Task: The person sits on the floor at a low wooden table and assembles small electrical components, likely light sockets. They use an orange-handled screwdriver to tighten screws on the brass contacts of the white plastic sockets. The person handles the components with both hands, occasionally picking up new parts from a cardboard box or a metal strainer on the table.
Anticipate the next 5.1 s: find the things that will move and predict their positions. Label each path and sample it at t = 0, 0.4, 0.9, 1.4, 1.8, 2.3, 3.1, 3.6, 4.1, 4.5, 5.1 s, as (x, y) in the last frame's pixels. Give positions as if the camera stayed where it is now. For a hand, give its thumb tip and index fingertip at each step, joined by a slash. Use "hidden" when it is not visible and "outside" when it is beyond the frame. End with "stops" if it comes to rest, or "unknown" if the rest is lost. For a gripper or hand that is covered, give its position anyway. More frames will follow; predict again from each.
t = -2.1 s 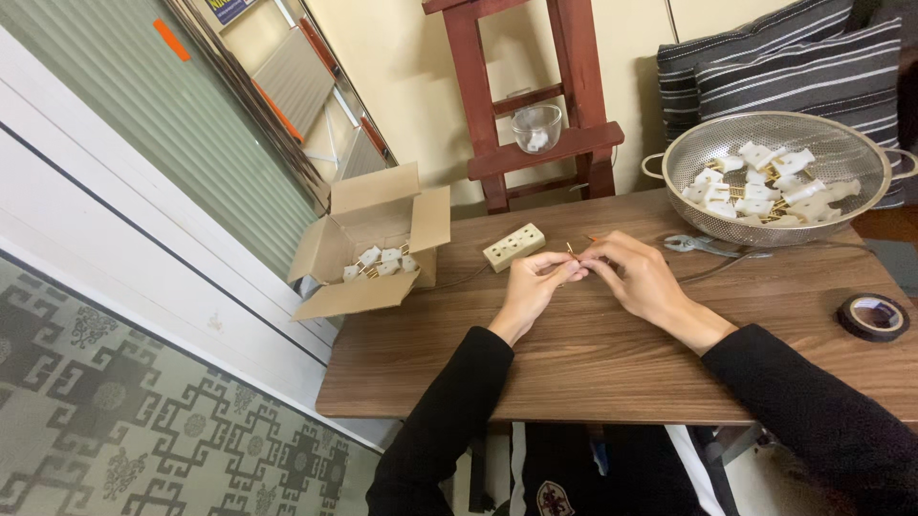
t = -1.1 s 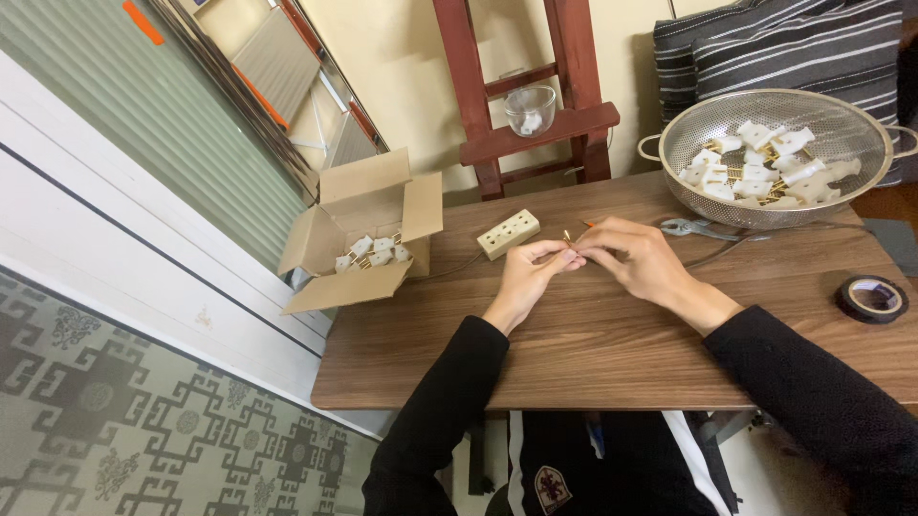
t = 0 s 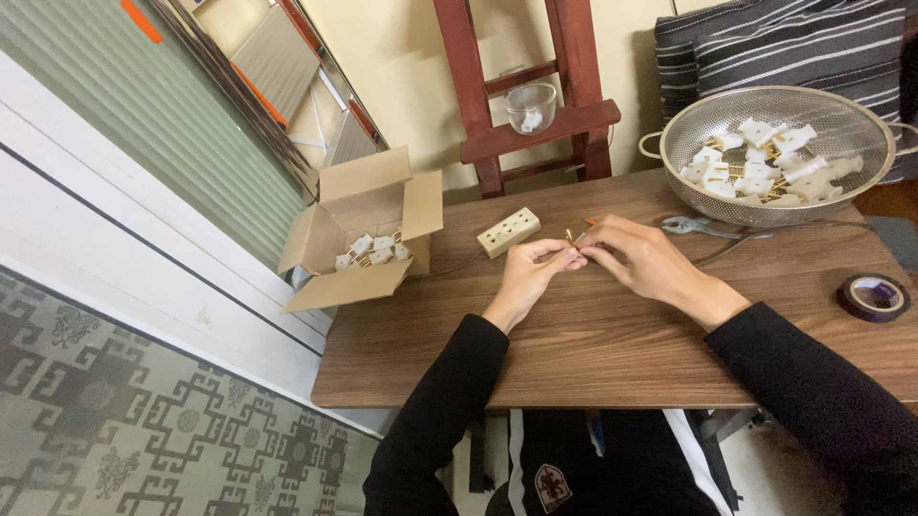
right hand: (586, 253)/(576, 248) (586, 252)/(584, 248) (587, 249)/(586, 247) (588, 250)/(599, 254) (585, 249)/(597, 252) (586, 248)/(589, 251) (584, 251)/(594, 252) (586, 251)/(595, 254) (583, 253)/(597, 253) (584, 252)/(582, 243) (582, 252)/(583, 250)

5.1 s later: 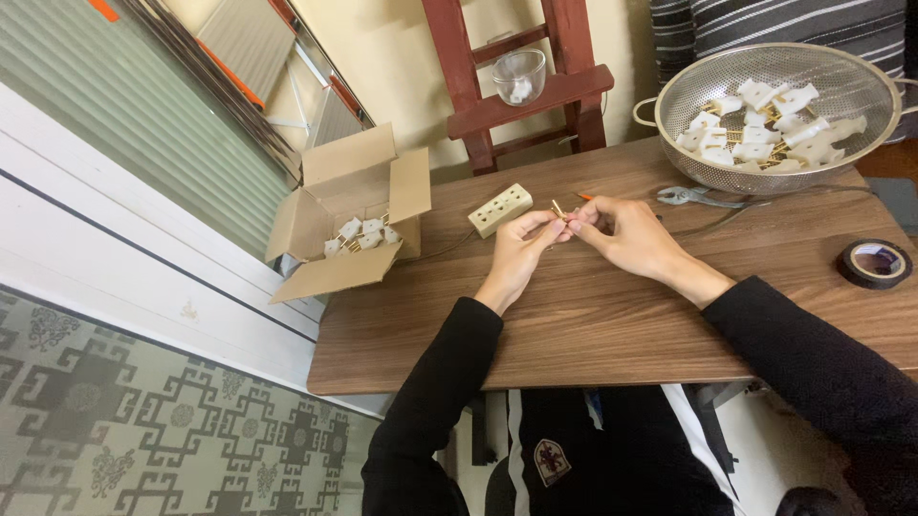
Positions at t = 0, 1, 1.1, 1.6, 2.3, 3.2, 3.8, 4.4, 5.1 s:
orange-handled screwdriver: (585, 196) (585, 196) (585, 196) (585, 196) (585, 196) (615, 204) (614, 185) (614, 188) (609, 193)
right hand: (575, 227)/(576, 225) (577, 229)/(581, 227) (580, 225)/(581, 225) (581, 226)/(581, 226) (582, 223)/(587, 210) (629, 215)/(638, 206) (626, 185)/(628, 178) (629, 187)/(627, 180) (623, 199)/(624, 185)

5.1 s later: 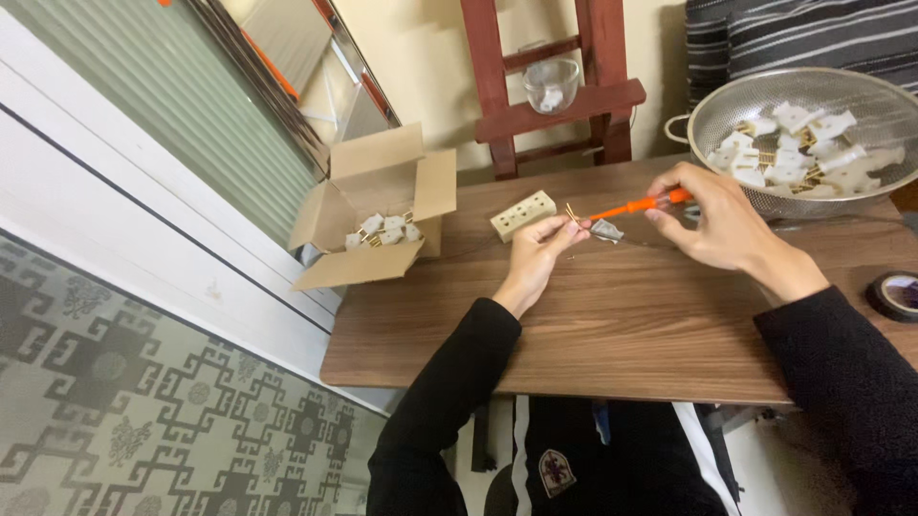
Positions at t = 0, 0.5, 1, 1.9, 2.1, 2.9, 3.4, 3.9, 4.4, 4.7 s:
right hand: (652, 212)/(654, 198) (652, 206)/(658, 199) (657, 192)/(667, 194) (655, 189)/(675, 197) (660, 200)/(665, 193) (659, 196)/(666, 190) (654, 202)/(664, 196) (649, 203)/(662, 197) (646, 207)/(656, 206) (640, 204)/(654, 214)

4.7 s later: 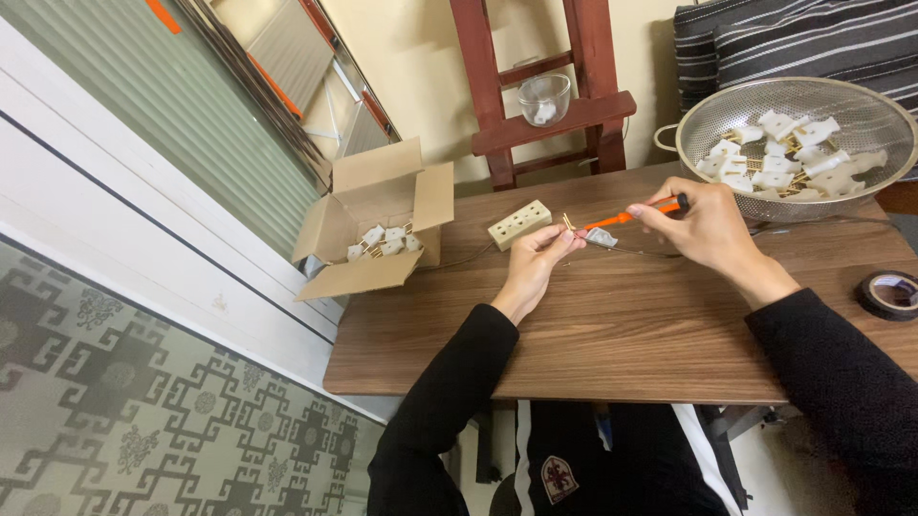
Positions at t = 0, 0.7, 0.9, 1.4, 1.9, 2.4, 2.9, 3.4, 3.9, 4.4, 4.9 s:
orange-handled screwdriver: (633, 215) (627, 219) (629, 218) (624, 221) (630, 217) (619, 205) (603, 217) stops
left hand: (572, 233)/(580, 230) (569, 232)/(578, 231) (570, 233)/(579, 230) (569, 231)/(574, 225) (571, 229)/(575, 222) (573, 230)/(581, 226) (579, 233)/(582, 231) (577, 245)/(577, 236) (576, 249)/(578, 236) (576, 252)/(579, 241) (579, 239)/(579, 227)
right hand: (630, 211)/(645, 220) (631, 228)/(635, 216) (632, 228)/(637, 215) (630, 223)/(637, 218) (635, 219)/(638, 214) (616, 213)/(613, 206) (608, 227)/(603, 216) (613, 227)/(605, 215) (613, 230)/(604, 214) (613, 229)/(605, 214) (611, 230)/(604, 206)

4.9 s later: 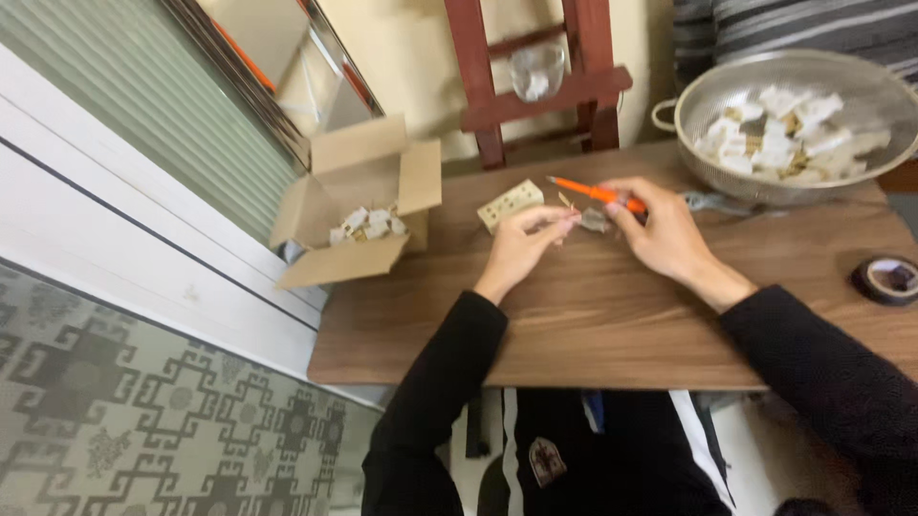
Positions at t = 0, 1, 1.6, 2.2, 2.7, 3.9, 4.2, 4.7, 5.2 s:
orange-handled screwdriver: (601, 193) (629, 180) (630, 201) (627, 203) (622, 207) (612, 201) (605, 208) stops
cord with brass plug pins: (571, 209) (576, 212) (575, 212) (575, 216) (574, 218) (576, 217) (577, 221) (574, 227) (584, 234)
left hand: (573, 222)/(574, 209) (572, 216)/(571, 205) (574, 222)/(574, 210) (572, 222)/(573, 212) (573, 226)/(576, 217) (574, 223)/(574, 210) (579, 228)/(577, 215) (581, 230)/(581, 219) (585, 238)/(583, 225)
right hand: (607, 212)/(600, 187) (630, 185)/(638, 168) (632, 202)/(635, 193) (633, 202)/(637, 195) (625, 203)/(636, 196) (635, 204)/(639, 194) (592, 234)/(583, 224) (594, 240)/(585, 233) (595, 242)/(589, 236)

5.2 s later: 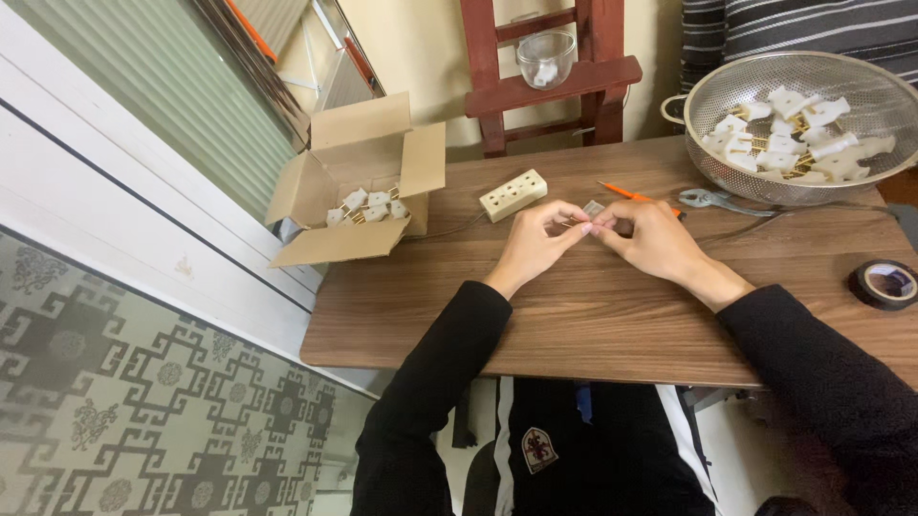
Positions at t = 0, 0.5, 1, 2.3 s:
cord with brass plug pins: (588, 224) (584, 218) (580, 212) (615, 175)
white plastic plug shell: (594, 209) (594, 209) (594, 209) (596, 231)
left hand: (589, 228)/(588, 215) (587, 225)/(587, 209) (577, 212)/(578, 199) (594, 241)/(596, 229)
right hand: (598, 233)/(592, 227) (598, 233)/(594, 227) (599, 226)/(593, 216) (630, 192)/(632, 186)

